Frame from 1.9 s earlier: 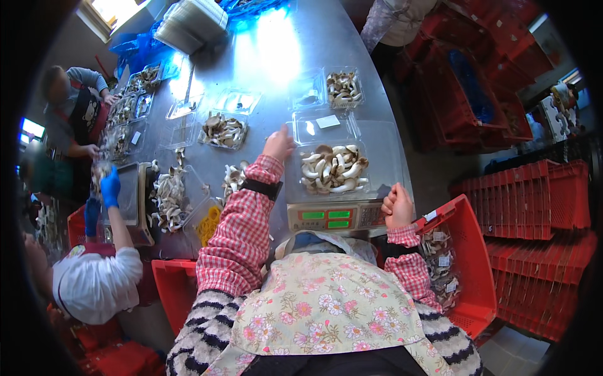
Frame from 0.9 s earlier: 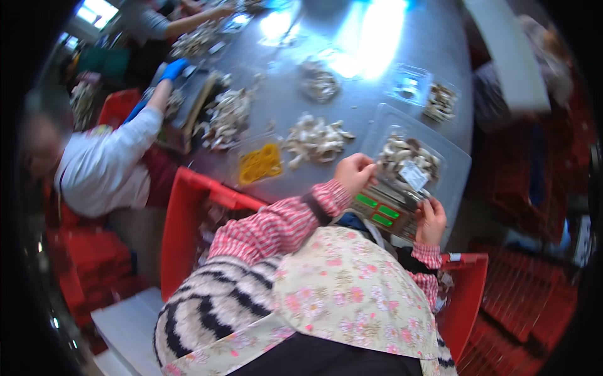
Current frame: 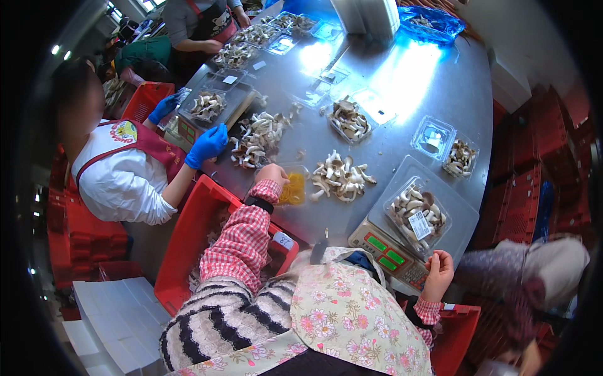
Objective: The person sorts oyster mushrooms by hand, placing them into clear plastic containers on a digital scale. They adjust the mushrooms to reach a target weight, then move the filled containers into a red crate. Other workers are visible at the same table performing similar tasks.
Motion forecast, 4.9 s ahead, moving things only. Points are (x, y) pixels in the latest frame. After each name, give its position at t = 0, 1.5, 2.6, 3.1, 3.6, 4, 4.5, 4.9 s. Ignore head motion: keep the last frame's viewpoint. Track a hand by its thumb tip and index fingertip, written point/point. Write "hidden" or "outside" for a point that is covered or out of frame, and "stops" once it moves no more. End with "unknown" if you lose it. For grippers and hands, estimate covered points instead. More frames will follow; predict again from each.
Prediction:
clear plastic clamshell of mushrooms: (417, 216) (417, 216) (422, 213) (380, 219) (211, 280) (232, 313) (205, 276) hidden
yellow rubber band: hidden (389, 214) (422, 210) (384, 214) hidden hidden hidden hidden
left hand: (287, 181)/(283, 179) (369, 189)/(370, 191) (402, 189)/(401, 194) (362, 211)/(364, 202) (208, 282)/(203, 278) (230, 309)/(224, 311) (220, 263)/(211, 266) (292, 202)/(284, 211)
right hand: (435, 255)/(434, 253) (416, 221)/(419, 223) (444, 200)/(437, 198) (405, 199)/(391, 196) (348, 219)/(344, 212) (365, 221)/(360, 220) (379, 224)/(375, 224) (433, 202)/(428, 221)

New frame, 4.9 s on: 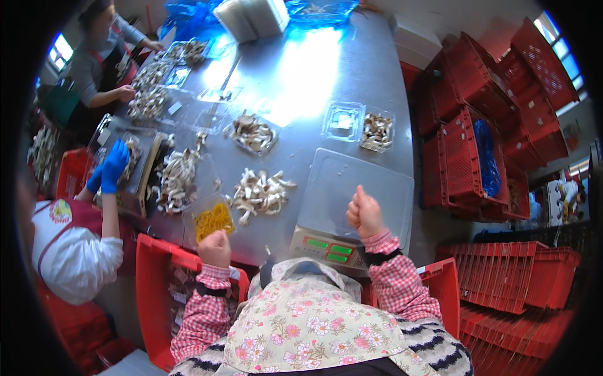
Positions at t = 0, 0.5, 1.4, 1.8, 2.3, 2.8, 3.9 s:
clear plastic clamshell of mushrooms: (378, 131) (378, 136) (353, 203) (343, 208) stops
left hand: (225, 233)/(220, 244) (248, 268)/(238, 271) (246, 256)/(239, 261) (246, 253)/(239, 257) (313, 218)/(310, 220) (317, 216)/(311, 216) (255, 138)/(259, 134)
right hand: (360, 185)/(361, 205) (389, 155)/(393, 155) (344, 233)/(346, 231) (385, 245)/(379, 246) (382, 220)/(380, 215) (377, 222)/(374, 219) (387, 229)/(386, 225)

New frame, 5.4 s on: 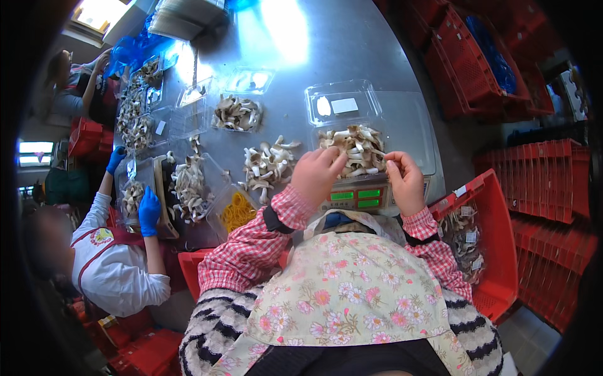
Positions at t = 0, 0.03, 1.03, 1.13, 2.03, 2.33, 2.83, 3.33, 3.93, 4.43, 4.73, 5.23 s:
wide-capped oyster mushroom: hidden hidden hidden hidden hidden (272, 140) (376, 150) stops
left hand: (332, 163)/(343, 151) (330, 164)/(341, 153) (266, 178)/(258, 177) (265, 173)/(253, 171) (261, 164)/(258, 164) (274, 160)/(271, 155) (361, 166)/(365, 161) (308, 144)/(308, 136) (255, 177)/(253, 176) (244, 169)/(238, 165) (241, 169)/(236, 165) (254, 169)/(250, 166)
right hand: (389, 162)/(386, 159) (391, 162)/(387, 159) (408, 157)/(414, 177) (407, 157)/(416, 178) (401, 156)/(414, 175) (388, 158)/(400, 176) (421, 158)/(427, 175) (416, 160)/(421, 176) (409, 159)/(417, 174) stops

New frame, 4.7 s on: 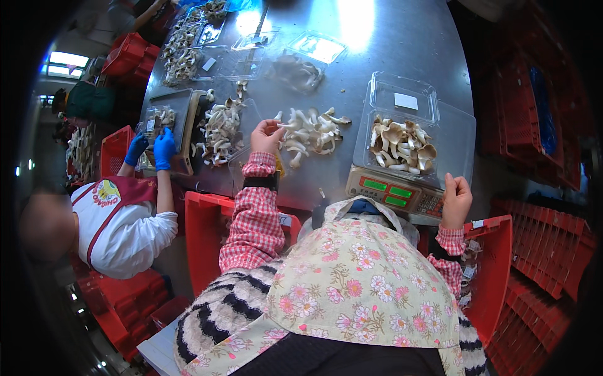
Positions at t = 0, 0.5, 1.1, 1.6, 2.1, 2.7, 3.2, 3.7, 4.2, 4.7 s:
small white oyster mushroom: hidden hidden hidden hidden hidden hidden hidden (396, 125) (348, 123) (293, 117)
left hand: (282, 128)/(279, 122) (294, 131)/(291, 127) (326, 134)/(326, 132) (389, 164)/(389, 161) (281, 123)/(278, 122) (302, 136)/(300, 133) (397, 132)/(395, 128) (403, 141)/(403, 137) (362, 115)/(355, 107) (302, 110)/(296, 108)
right hand: (448, 175)/(449, 191) (449, 177)/(450, 193) (444, 177)/(446, 193) (442, 178)/(445, 195) (487, 186)/(480, 201) (474, 184)/(469, 198) stops

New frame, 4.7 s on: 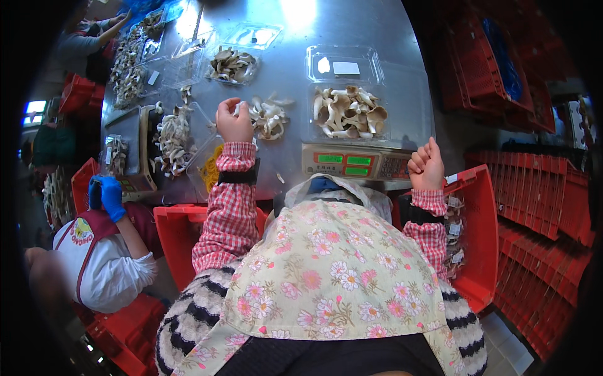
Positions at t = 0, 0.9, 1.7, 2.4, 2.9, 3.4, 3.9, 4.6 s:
clear plastic clamshell of mushrooms: (349, 113) (349, 115) (354, 101) (358, 105) (355, 107) stops
left hand: (243, 101)/(237, 101) (316, 135)/(312, 131) (310, 116)/(304, 106) (324, 116)/(324, 95) (329, 126)/(329, 106) (321, 138)/(319, 110) (323, 137)/(316, 115) (323, 131)/(311, 126)
right hand: (432, 138)/(431, 154) (389, 137)/(390, 130) (382, 138)/(384, 133) (390, 127)/(394, 117) (393, 116)/(393, 113) (389, 115)/(390, 122) stops

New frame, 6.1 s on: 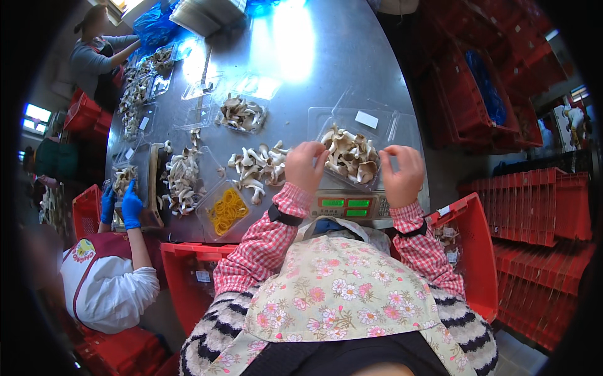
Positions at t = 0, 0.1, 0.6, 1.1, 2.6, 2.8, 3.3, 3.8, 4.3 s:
yellow rubber band: hidden hidden hidden hidden hidden hidden (336, 183) (340, 152) (345, 144)
left hand: (329, 154)/(322, 152) (330, 151)/(325, 149) (325, 150)/(321, 147) (327, 166)/(328, 162) (235, 179)/(232, 181) (232, 196)/(229, 196) (325, 191)/(325, 187) (293, 169)/(304, 174) (308, 151)/(309, 157)
right hand: (385, 152)/(393, 150) (372, 154)/(374, 152) (352, 143)/(354, 136) (357, 141)/(357, 134) (406, 177)/(413, 168) (407, 169)/(414, 160) (341, 183)/(338, 174) (362, 116)/(364, 114) (367, 135)/(366, 135)

